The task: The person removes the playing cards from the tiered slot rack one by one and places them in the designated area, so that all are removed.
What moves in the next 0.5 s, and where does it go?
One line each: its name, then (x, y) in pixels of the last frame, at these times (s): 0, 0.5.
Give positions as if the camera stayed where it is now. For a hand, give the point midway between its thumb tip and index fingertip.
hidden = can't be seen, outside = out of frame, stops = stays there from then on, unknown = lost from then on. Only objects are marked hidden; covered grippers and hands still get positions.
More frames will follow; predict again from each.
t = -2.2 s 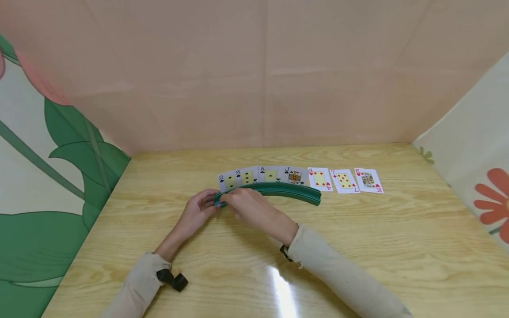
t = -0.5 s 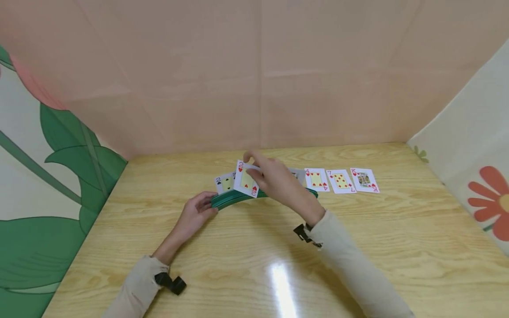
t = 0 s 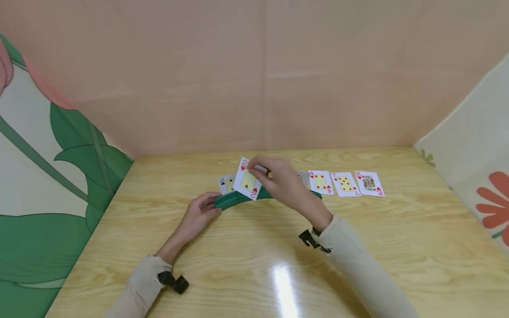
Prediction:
two of hearts playing card: (249, 179) (257, 186)
right hand: (258, 171) (264, 182)

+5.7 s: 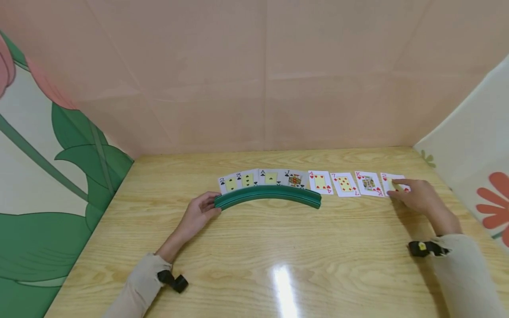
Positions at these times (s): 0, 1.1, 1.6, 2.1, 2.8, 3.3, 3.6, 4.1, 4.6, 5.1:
right hand: (401, 185) (399, 179) (389, 171) (365, 169) (327, 177) (309, 175) (310, 178) (311, 180) (313, 180) (317, 175)

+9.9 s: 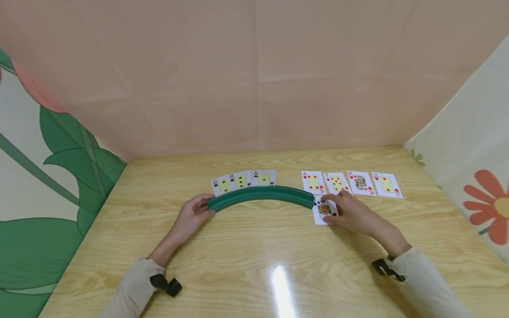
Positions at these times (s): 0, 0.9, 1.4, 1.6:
right hand: (332, 210) (332, 211) (331, 202) (327, 200)

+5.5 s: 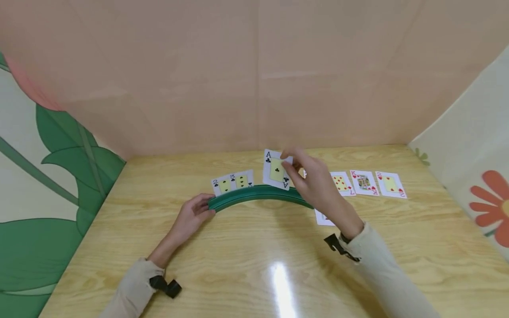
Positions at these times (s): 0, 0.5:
ace of clubs playing card: (278, 170) (288, 176)
right hand: (292, 162) (302, 172)

